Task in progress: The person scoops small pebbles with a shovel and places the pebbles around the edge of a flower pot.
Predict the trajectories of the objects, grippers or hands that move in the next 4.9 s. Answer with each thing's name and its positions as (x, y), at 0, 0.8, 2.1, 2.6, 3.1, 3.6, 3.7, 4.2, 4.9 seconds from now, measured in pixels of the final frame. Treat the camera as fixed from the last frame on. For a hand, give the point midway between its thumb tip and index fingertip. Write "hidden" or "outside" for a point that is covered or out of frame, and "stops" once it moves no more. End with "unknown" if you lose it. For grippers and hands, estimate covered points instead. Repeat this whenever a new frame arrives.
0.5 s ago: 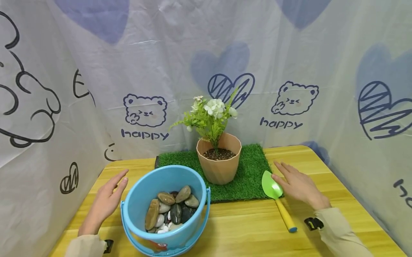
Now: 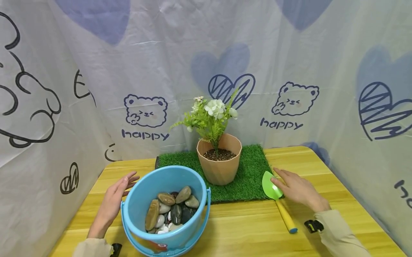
blue plastic bucket: (165, 208) (166, 208) (188, 207) (205, 206) (218, 204) (222, 204) stops
green shovel with yellow handle: (277, 200) (277, 200) (277, 200) (277, 200) (277, 200) (278, 200) (278, 200) (277, 195) (267, 175)
left hand: (135, 173) (143, 178) (161, 178) (176, 176) (188, 175) (190, 174) (192, 175) (193, 174) (196, 171)
right hand: (268, 171) (268, 181) (272, 196) (275, 200) (276, 205) (275, 208) (276, 209) (275, 205) (269, 178)

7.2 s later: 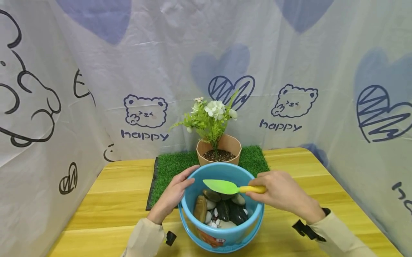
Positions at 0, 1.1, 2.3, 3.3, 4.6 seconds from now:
green shovel with yellow handle: (240, 189) (240, 192) (238, 193) (243, 200) (234, 197)
right hand: (243, 189) (244, 194) (243, 195) (247, 200) (237, 198)

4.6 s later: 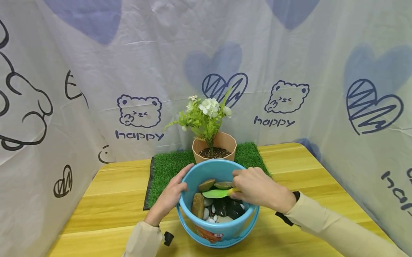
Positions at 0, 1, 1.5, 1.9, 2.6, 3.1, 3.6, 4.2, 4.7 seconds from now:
green shovel with yellow handle: (230, 192) (226, 189) (228, 181) (228, 175) (227, 176) (226, 176) (227, 175) (231, 174) (238, 170)
brown oval pebble: (207, 186) (203, 185) (201, 181) (200, 178) (199, 179) (198, 180) (198, 177) (203, 176) (210, 170)
right hand: (233, 193) (230, 190) (232, 180) (230, 173) (229, 173) (228, 174) (229, 173) (234, 171) (241, 168)

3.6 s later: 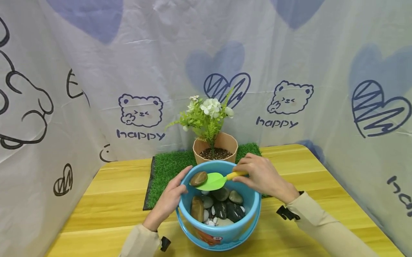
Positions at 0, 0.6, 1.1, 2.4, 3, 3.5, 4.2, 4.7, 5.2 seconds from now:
green shovel with yellow handle: (228, 177) (232, 176) (239, 172) (239, 149) (233, 150) (230, 150) (225, 149) stops
brown oval pebble: (198, 178) (204, 177) (211, 172) (213, 147) (209, 149) (207, 150) (205, 152) stops
right hand: (229, 175) (235, 173) (242, 170) (241, 149) (234, 150) (231, 149) (227, 150) stops

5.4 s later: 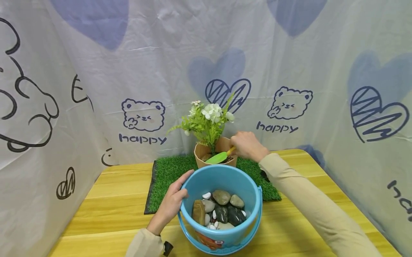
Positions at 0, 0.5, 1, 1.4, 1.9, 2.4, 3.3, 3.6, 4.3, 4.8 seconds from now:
green shovel with yellow handle: (229, 153) (232, 151) (231, 153) (231, 154) (233, 153) (233, 154) (232, 156) (232, 159) (238, 163) (241, 175)
right hand: (228, 152) (231, 152) (231, 154) (231, 154) (232, 153) (234, 154) (235, 158) (234, 160) (240, 163) (242, 175)

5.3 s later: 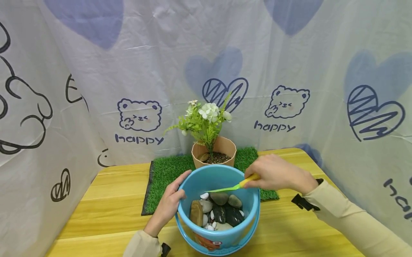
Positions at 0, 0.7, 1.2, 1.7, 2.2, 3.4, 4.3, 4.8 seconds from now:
green shovel with yellow handle: (239, 186) (242, 197) (240, 192) (239, 190) (238, 193) (229, 189) (225, 185) (224, 183)
gray-tan oval pebble: (219, 198) (219, 198) (219, 194) (217, 190) (217, 190) (207, 188) (199, 191) (197, 189)
right hand: (241, 184) (249, 193) (244, 189) (243, 188) (242, 187) (233, 187) (226, 183) (226, 180)

